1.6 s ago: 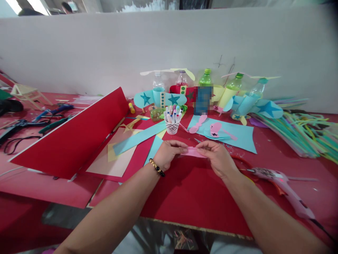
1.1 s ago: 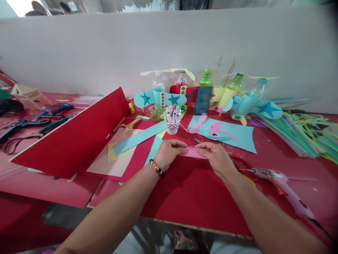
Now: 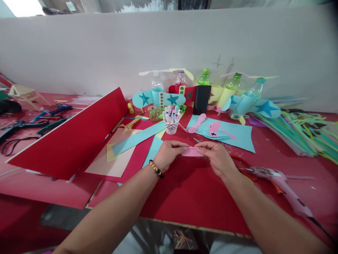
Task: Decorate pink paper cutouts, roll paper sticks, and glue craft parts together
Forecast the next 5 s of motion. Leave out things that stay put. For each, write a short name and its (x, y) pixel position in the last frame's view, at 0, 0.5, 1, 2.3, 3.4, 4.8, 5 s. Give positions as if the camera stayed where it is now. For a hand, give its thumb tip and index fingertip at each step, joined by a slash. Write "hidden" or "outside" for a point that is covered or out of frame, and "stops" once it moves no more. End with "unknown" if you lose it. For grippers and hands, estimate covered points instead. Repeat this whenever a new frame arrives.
pink paper rolled into a stick: (192, 152) (191, 152) (191, 152) (190, 156) (190, 158) (187, 206) (187, 216)
left hand: (190, 149)/(190, 147) (189, 151)/(188, 148) (189, 153)/(189, 149) (189, 157)/(187, 154) (187, 160)/(186, 158) (190, 216)/(182, 210) (187, 229)/(180, 224)
right hand: (196, 149)/(196, 146) (196, 148)/(196, 147) (197, 150)/(197, 148) (194, 154)/(193, 152) (193, 157)/(192, 154) (190, 195)/(187, 192) (190, 206)/(187, 205)

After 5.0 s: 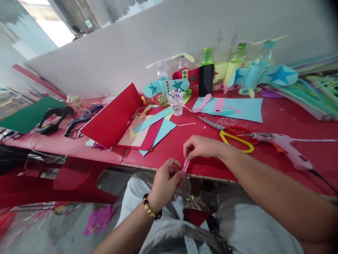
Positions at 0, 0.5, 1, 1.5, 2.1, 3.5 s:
pink paper rolled into a stick: (186, 165) (187, 169) (191, 166) (196, 163) (195, 164) (197, 159)
left hand: (186, 171)/(181, 169) (186, 177)/(188, 168) (188, 172)/(191, 164) (193, 165)/(197, 163) (191, 165)/(197, 163) (196, 167)/(200, 164)
right hand: (189, 159)/(187, 159) (190, 161)/(188, 162) (192, 158)/(192, 156) (200, 153)/(201, 151) (199, 154)/(199, 155) (285, 155)/(288, 152)

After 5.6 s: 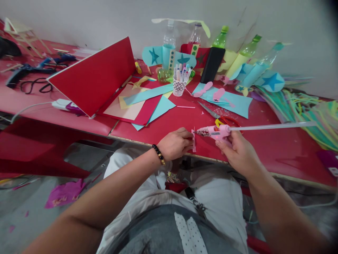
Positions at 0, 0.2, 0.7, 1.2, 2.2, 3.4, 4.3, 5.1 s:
pink hot glue gun: hidden (219, 130) (220, 137) (222, 140) (225, 150) (221, 138) (231, 124) (258, 133)

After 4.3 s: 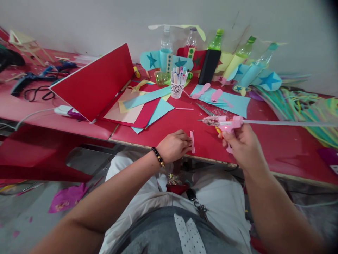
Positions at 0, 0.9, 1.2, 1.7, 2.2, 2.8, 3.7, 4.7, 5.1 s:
pink hot glue gun: (229, 125) (257, 133) stops
thin wooden toothpick: hidden hidden hidden hidden hidden (218, 136) (224, 136) (224, 136) (225, 142)
right hand: (224, 133)/(228, 131) (256, 134)/(259, 137) (235, 132)/(232, 130) (196, 129)/(192, 131) (198, 130)/(197, 133) (224, 141)/(223, 142) (228, 141)/(227, 142) (228, 145)/(228, 146) (229, 149)/(229, 149)

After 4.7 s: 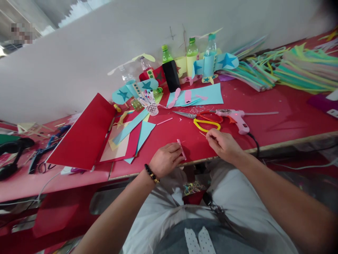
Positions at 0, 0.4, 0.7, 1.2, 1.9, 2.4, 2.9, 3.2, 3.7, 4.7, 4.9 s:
left hand: (185, 157)/(185, 152) (185, 158)/(184, 153) (185, 158)/(185, 153) (185, 158)/(185, 153) (184, 157)/(186, 152) (181, 154)/(185, 153) (183, 148)/(184, 151) (184, 147)/(183, 150) (184, 145)/(184, 147) (177, 152)/(185, 147) (177, 151)/(185, 146)
right hand: (209, 140)/(210, 142) (213, 144)/(213, 144) (212, 141)/(212, 143) (209, 141)/(209, 143) (197, 156)/(192, 155) (186, 160)/(188, 163) (188, 156)/(190, 161) (190, 155)/(191, 160) (190, 154)/(191, 160) (188, 159)/(185, 150) (189, 159)/(185, 150)

